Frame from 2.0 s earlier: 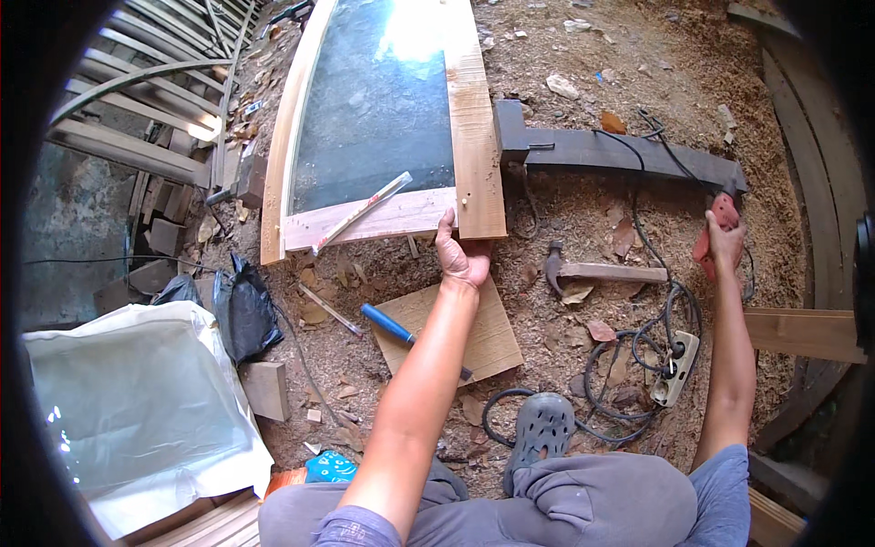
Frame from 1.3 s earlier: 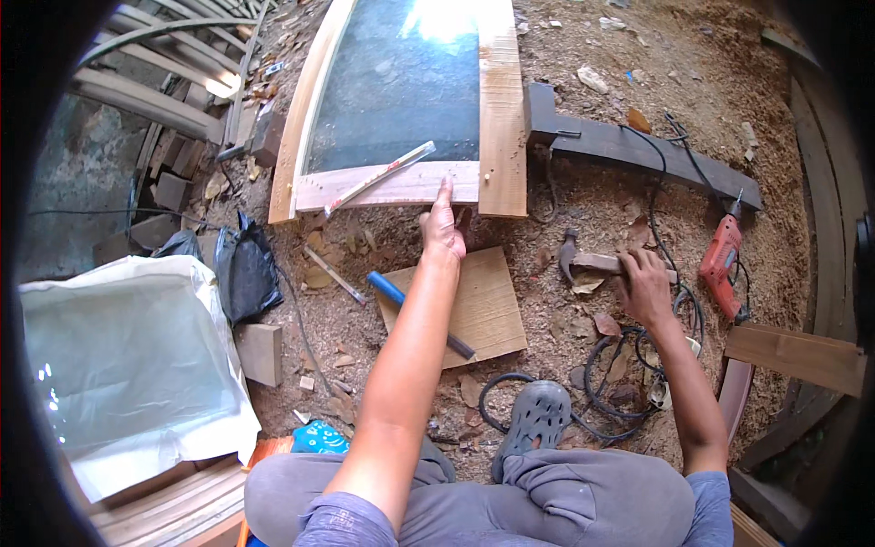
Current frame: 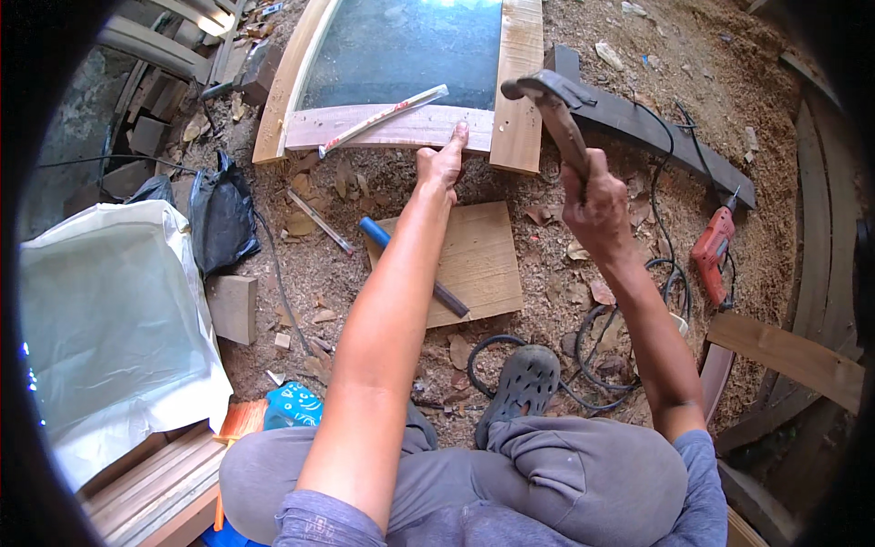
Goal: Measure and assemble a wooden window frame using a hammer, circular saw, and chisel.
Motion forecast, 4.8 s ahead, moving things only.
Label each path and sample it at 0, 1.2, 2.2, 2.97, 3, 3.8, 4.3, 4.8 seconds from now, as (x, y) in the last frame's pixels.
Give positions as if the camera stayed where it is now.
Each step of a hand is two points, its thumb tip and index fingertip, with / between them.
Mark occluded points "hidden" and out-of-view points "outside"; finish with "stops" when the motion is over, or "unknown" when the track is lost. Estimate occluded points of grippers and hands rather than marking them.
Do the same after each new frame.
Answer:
claw hammer with wooden handle: (563, 130) (626, 210) (636, 218) stops
pair of wooden chopsticks: (383, 119) (383, 119) (419, 123) (522, 249) (522, 249) (518, 258) (471, 351) (496, 387)
clear plastic chopstick wrapper: (390, 115) (390, 115) (426, 121) (526, 246) (526, 246) (519, 255) (468, 350) (491, 379)
left hand: (464, 126)/(451, 144) (359, 303)/(350, 289) (373, 147)/(367, 144) (462, 261)/(456, 264) (463, 262)/(457, 267) (459, 275)/(443, 282) (437, 350)/(417, 345) (480, 387)/(466, 374)
right hand: (563, 169)/(574, 169) (660, 242)/(669, 221) (539, 242)/(548, 209) (581, 227)/(570, 229) (581, 227)/(570, 229) (568, 240)/(553, 247) (500, 355)/(499, 356) (501, 354)/(500, 351)

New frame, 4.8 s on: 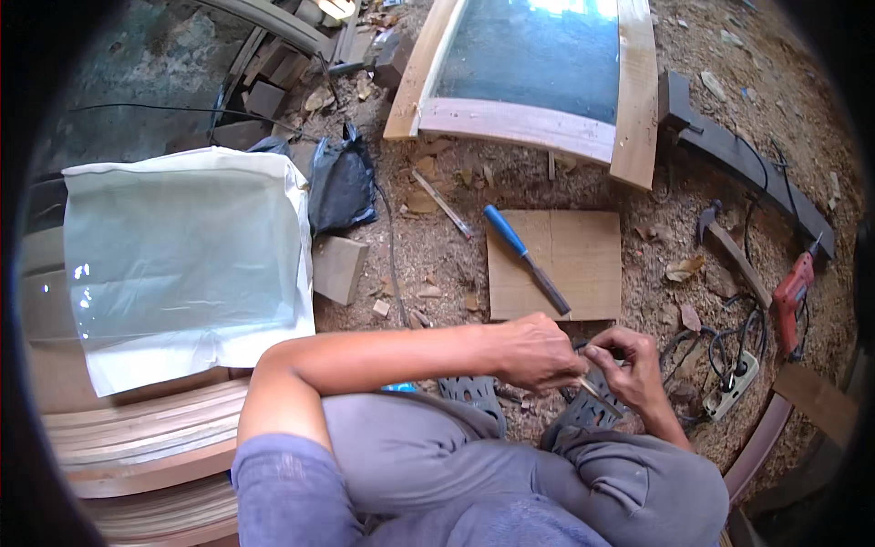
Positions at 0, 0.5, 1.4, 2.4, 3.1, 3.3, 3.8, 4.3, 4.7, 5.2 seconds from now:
pair of wooden chopsticks: (585, 382) (592, 308) (611, 280) (624, 265) (714, 260) (743, 270) (721, 296) (711, 331) (708, 322) (613, 306)
clear plastic chopstick wrapper: (581, 375) (586, 300) (600, 277) (601, 276) (571, 273) (399, 236) (403, 206) stops
left hand: (569, 381)/(558, 365) (559, 311)/(545, 307) (563, 297)/(545, 307) (571, 299)/(568, 302) (523, 286)/(526, 296) (406, 262)/(415, 271) (364, 165)/(341, 149) (374, 257)/(354, 233) (359, 228)/(346, 225) (461, 235)/(454, 211)
right hand: (594, 352)/(594, 350) (623, 316)/(618, 311) (654, 275)/(643, 274) (638, 287)/(651, 270) (766, 272)/(753, 260) (785, 291)/(775, 281) (767, 307)/(760, 305) (744, 324)/(744, 320) (741, 319)/(744, 311) (658, 296)/(652, 297)

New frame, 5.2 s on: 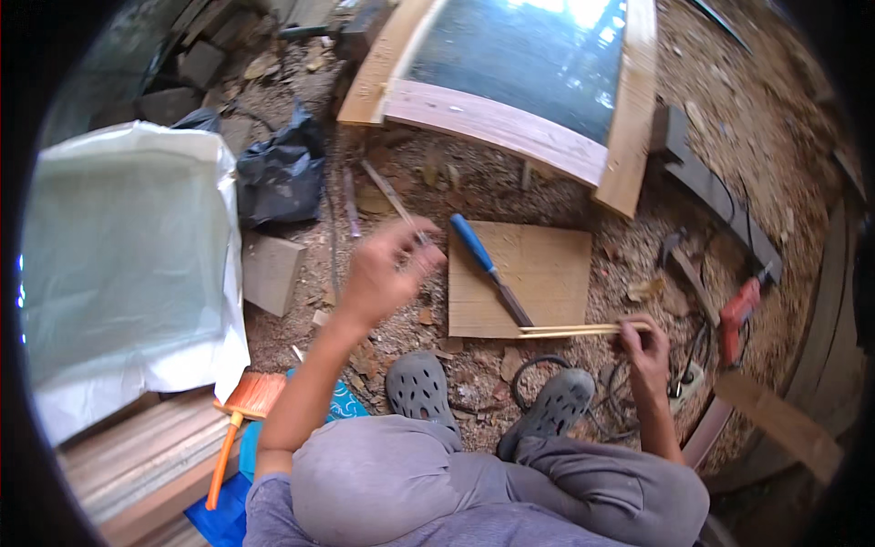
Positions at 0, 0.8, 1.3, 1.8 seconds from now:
pair of wooden chopsticks: (580, 330) (532, 329) stops
left hand: (434, 254)/(425, 224) (487, 337)/(483, 337) (487, 336)/(486, 338) (494, 345)/(491, 348)
right hand: (626, 325)/(619, 324) (571, 324)/(564, 320) (588, 317)/(583, 306) (588, 318)/(582, 308)

